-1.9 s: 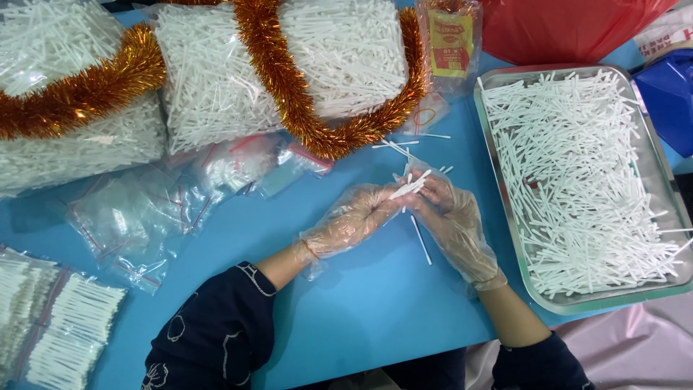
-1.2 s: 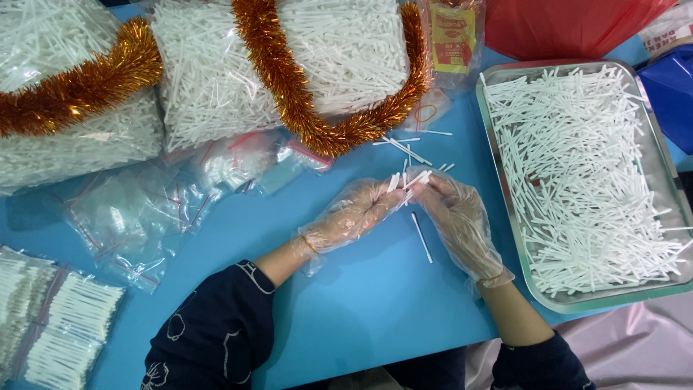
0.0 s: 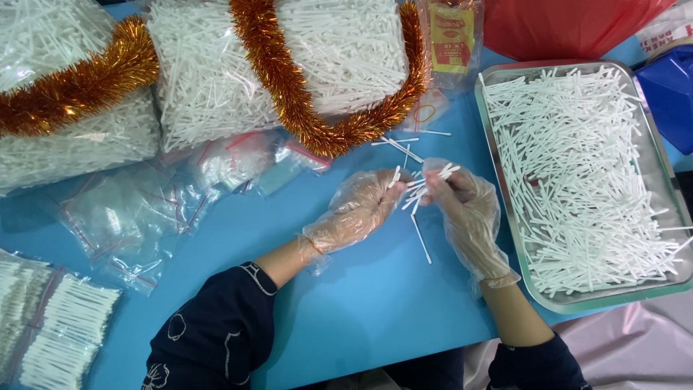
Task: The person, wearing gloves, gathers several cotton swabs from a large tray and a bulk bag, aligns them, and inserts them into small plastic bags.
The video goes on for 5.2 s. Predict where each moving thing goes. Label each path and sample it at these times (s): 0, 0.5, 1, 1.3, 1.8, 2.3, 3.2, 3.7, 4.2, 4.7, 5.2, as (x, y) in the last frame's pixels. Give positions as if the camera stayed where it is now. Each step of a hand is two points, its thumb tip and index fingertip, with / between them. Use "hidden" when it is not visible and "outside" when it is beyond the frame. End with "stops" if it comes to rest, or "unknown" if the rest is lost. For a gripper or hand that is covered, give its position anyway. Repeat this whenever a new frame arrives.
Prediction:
small bunch of white cotton swabs: (424, 184) (430, 189) (419, 184) (414, 198) (425, 194) (388, 228) (388, 216) (380, 209) (361, 191) (355, 185) (376, 208)
left hand: (406, 183)/(413, 187) (415, 200)/(426, 180) (388, 196)/(390, 184) (395, 204)/(395, 180) (419, 220)/(404, 158) (389, 238)/(380, 249) (389, 235)/(391, 233) (390, 221)/(396, 231) (371, 199)/(376, 217) (370, 185)/(366, 210) (370, 198)/(379, 192)
right hand: (432, 179)/(427, 177) (436, 184)/(429, 182) (416, 193)/(407, 188) (393, 208)/(392, 201) (412, 208)/(414, 214) (380, 234)/(381, 227) (388, 223)/(392, 211) (430, 211)/(436, 206) (416, 204)/(431, 198) (407, 213)/(409, 195) (410, 216)/(413, 205)

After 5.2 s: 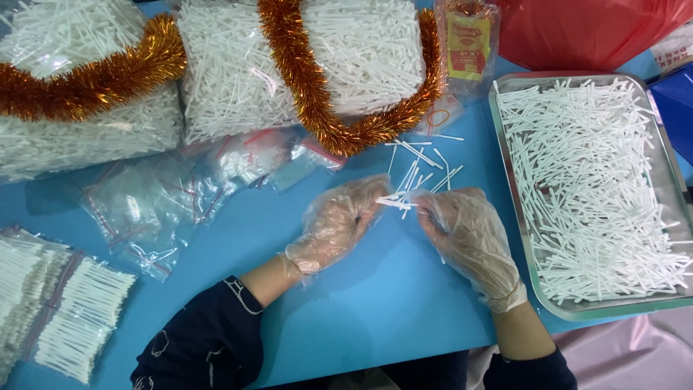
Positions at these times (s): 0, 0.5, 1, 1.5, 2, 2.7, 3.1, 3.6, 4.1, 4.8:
small bunch of white cotton swabs: (392, 203) (403, 224) (384, 236) (363, 249) (259, 258) (256, 235) (250, 251) (252, 243) stops
left hand: (386, 194)/(395, 188) (397, 239)/(399, 258) (379, 243)/(381, 226) (371, 280)/(368, 301) (248, 274)/(256, 283) (236, 262)/(227, 252) (222, 263)/(222, 254) (249, 272)/(250, 252) (388, 221)/(381, 217) (373, 188)/(372, 193)
right hand: (422, 214)/(426, 205) (404, 223)/(406, 199) (372, 245)/(358, 234) (345, 269)/(336, 221) (224, 307)/(191, 253) (226, 234)/(223, 226) (204, 249)/(206, 224) (308, 229)/(297, 211) (433, 207)/(408, 175) (419, 204)/(416, 197)

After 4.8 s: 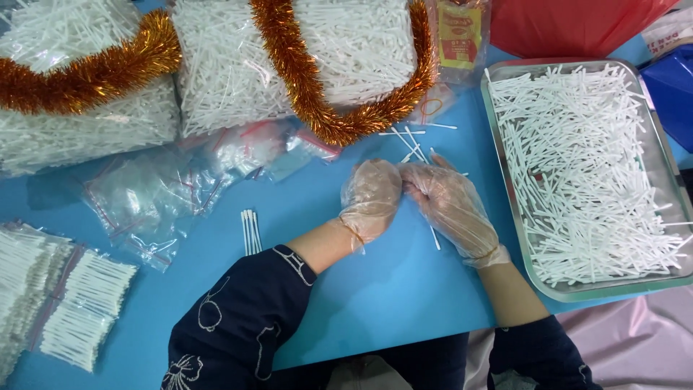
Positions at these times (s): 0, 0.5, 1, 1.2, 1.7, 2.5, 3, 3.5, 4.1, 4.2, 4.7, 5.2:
small bunch of white cotton swabs: (394, 177) (389, 174) (379, 208) (380, 208) (378, 209) (368, 208) (357, 195) hidden hidden hidden (243, 248) (234, 237)
left hand: (371, 180)/(369, 185) (347, 201)/(348, 192) (384, 222)/(399, 218) (390, 228)/(388, 234) (376, 229)/(385, 227) (381, 219)/(390, 232) (363, 210)/(382, 210) (382, 236)/(384, 237) (344, 259)/(342, 269) (334, 256)/(331, 269) (223, 262)/(212, 231) (216, 265)/(206, 222)
right hand: (413, 190)/(410, 184) (407, 179)/(399, 165) (386, 207)/(382, 189) (372, 216)/(375, 178) (375, 218)/(371, 191) (374, 216)/(374, 205) (373, 241)/(362, 231) (368, 256)/(364, 224) (339, 263)/(327, 249) (312, 264)/(298, 247) (226, 228)/(218, 223) (249, 222)/(226, 202)

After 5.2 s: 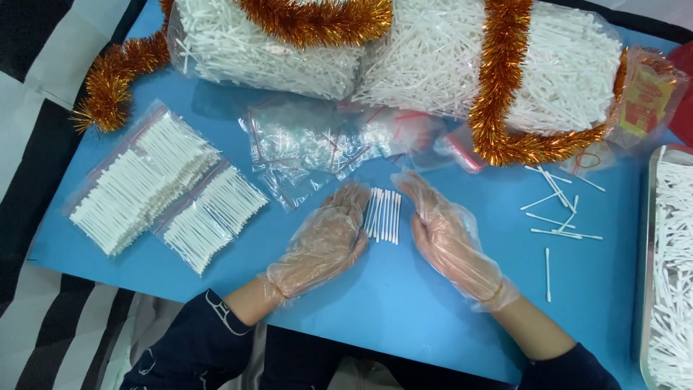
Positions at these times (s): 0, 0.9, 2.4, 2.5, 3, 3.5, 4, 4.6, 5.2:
small bunch of white cotton swabs: (561, 229) (561, 229) (566, 229) (567, 228) (592, 241) (575, 235) (568, 240) (569, 233) (536, 219)
left hand: (367, 235)/(367, 192) (449, 265)/(449, 211) (545, 217)/(527, 229) (538, 221)/(524, 239) (579, 254)/(572, 262) (591, 248)/(588, 253) (576, 253)/(570, 259) (571, 242)/(581, 262) (548, 226)/(542, 240)
right hand: (412, 209)/(399, 182) (449, 242)/(459, 226) (583, 241)/(590, 249) (583, 246)/(589, 248) (605, 249)/(602, 249) (570, 246)/(571, 245) (570, 243)/(574, 244) (560, 276)/(559, 271) (581, 235)/(588, 226)

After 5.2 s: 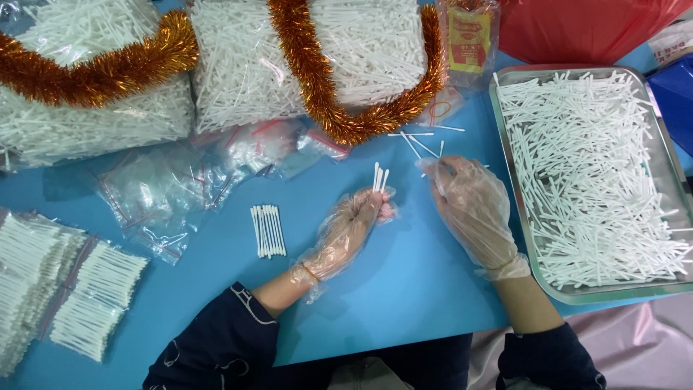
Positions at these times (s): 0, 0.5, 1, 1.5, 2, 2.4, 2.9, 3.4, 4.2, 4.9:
small bunch of white cotton swabs: (379, 184) (387, 188) (402, 207) (351, 214) (308, 219) (279, 223) (255, 222) (249, 237) (255, 247) hidden
left hand: (385, 188)/(394, 201) (389, 196)/(400, 206) (401, 218)/(412, 228) (407, 242)/(404, 225) (354, 248)/(372, 225) (262, 247)/(274, 194) (243, 247)/(244, 216) (241, 243)/(240, 215) (254, 252)/(246, 210) (517, 232)/(512, 177)
right hand: (431, 181)/(433, 171) (418, 202)/(426, 202) (413, 206)/(411, 191) (413, 263)/(400, 235) (416, 270)/(405, 254) (319, 264)/(299, 250) (270, 277)/(250, 253) (260, 257)/(223, 246) (259, 270)/(247, 227) (514, 233)/(533, 186)

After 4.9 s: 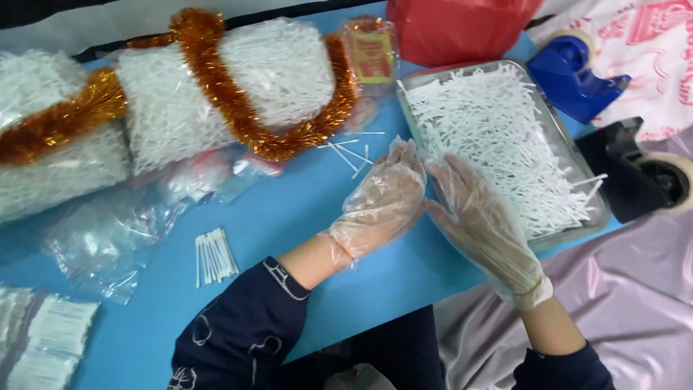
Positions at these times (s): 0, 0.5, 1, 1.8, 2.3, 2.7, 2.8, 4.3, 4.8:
loose handful of white cotton swabs: hidden (488, 172) (476, 172) (485, 162) (494, 150) (493, 141) (491, 139) (351, 171) (344, 163)
left hand: (429, 207)/(417, 162) (492, 155)/(485, 140) (467, 160)/(458, 157) (471, 153)/(462, 146) (468, 151)/(459, 147) (478, 141)/(465, 132) (474, 134)/(461, 128) (339, 191)/(335, 147) (350, 217)/(343, 210)
right hand: (425, 208)/(432, 165) (467, 195)/(493, 145) (463, 182)/(492, 165) (479, 164)/(491, 163) (493, 160)/(497, 144) (499, 148)/(495, 145) (494, 146)/(496, 143) (360, 185)/(348, 147) (365, 177)/(369, 147)

